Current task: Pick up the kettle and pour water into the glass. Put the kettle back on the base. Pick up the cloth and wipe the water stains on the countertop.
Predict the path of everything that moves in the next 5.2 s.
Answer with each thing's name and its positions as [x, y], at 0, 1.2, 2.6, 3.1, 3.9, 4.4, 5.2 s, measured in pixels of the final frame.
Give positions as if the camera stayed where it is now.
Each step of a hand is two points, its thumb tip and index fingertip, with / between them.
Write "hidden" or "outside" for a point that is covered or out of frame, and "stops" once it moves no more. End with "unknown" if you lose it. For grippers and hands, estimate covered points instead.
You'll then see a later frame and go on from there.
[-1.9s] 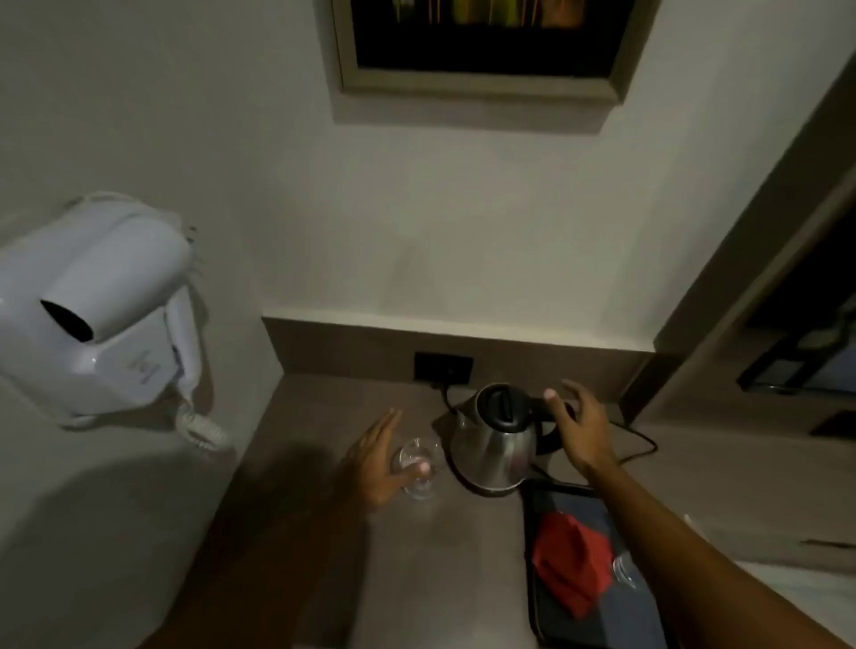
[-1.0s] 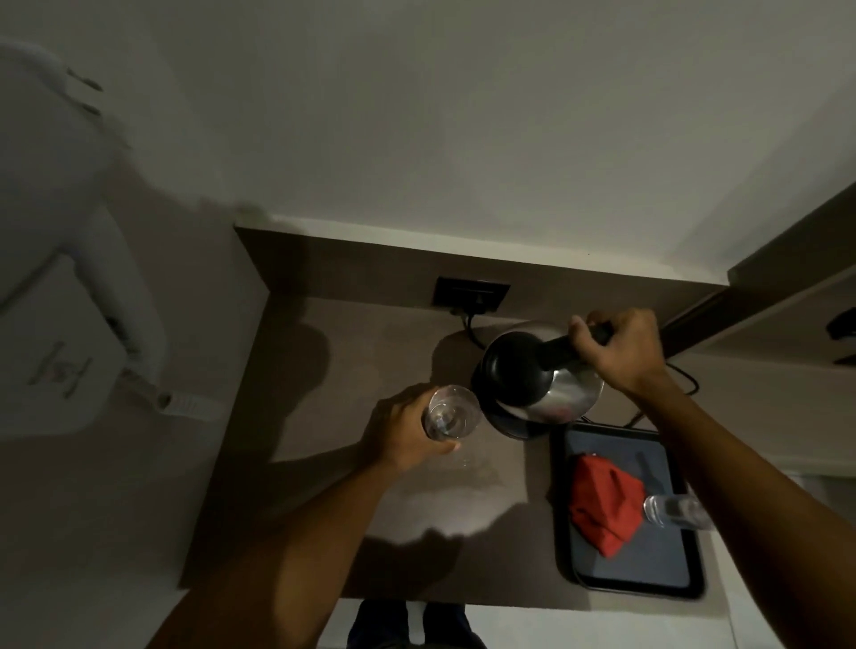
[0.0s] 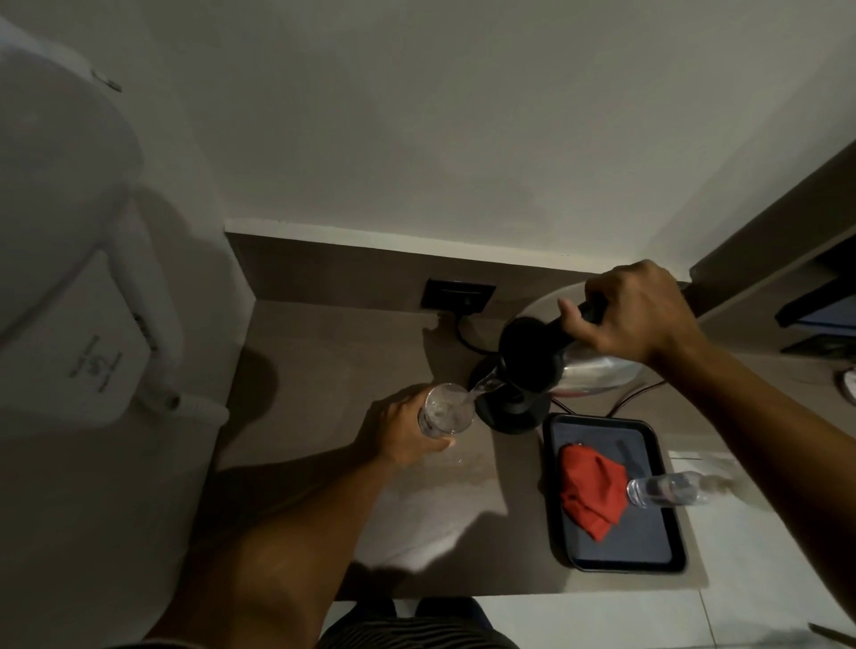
stainless steel electric kettle: [568, 345] [584, 328] [526, 374] [536, 375] stops
red cloth: [593, 488] [593, 488] [593, 488] [593, 488] [586, 468] [589, 462] [363, 516]
left hand: [460, 442]/[439, 384] [459, 442]/[437, 381] [458, 441]/[437, 382] [457, 442]/[435, 385] [437, 433]/[399, 375] [343, 477]/[328, 429] [317, 469]/[327, 432]
right hand: [562, 296]/[602, 320] [564, 274]/[612, 293] [598, 332]/[581, 353] [626, 337]/[614, 339] [555, 478]/[608, 459] [579, 476]/[600, 469] [341, 561]/[346, 511]

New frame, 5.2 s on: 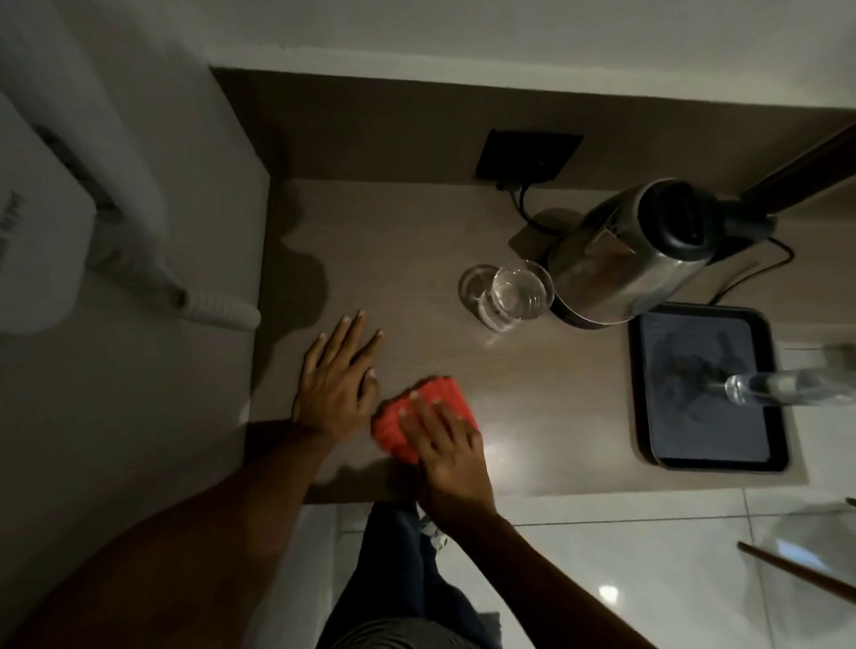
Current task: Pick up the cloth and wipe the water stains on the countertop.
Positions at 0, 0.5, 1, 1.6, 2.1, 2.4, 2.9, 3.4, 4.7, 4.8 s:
red cloth: [423, 419] [450, 399] [440, 445] [441, 423] [457, 444] [555, 377] [548, 366] [548, 395] [567, 386] [564, 389]
right hand: [407, 464]/[406, 415] [433, 439]/[438, 390] [453, 482]/[434, 442] [448, 462]/[431, 415] [478, 475]/[441, 442] [521, 404]/[557, 362] [518, 396]/[552, 357] [515, 424]/[530, 397] [562, 415]/[569, 366] [549, 413]/[568, 370]

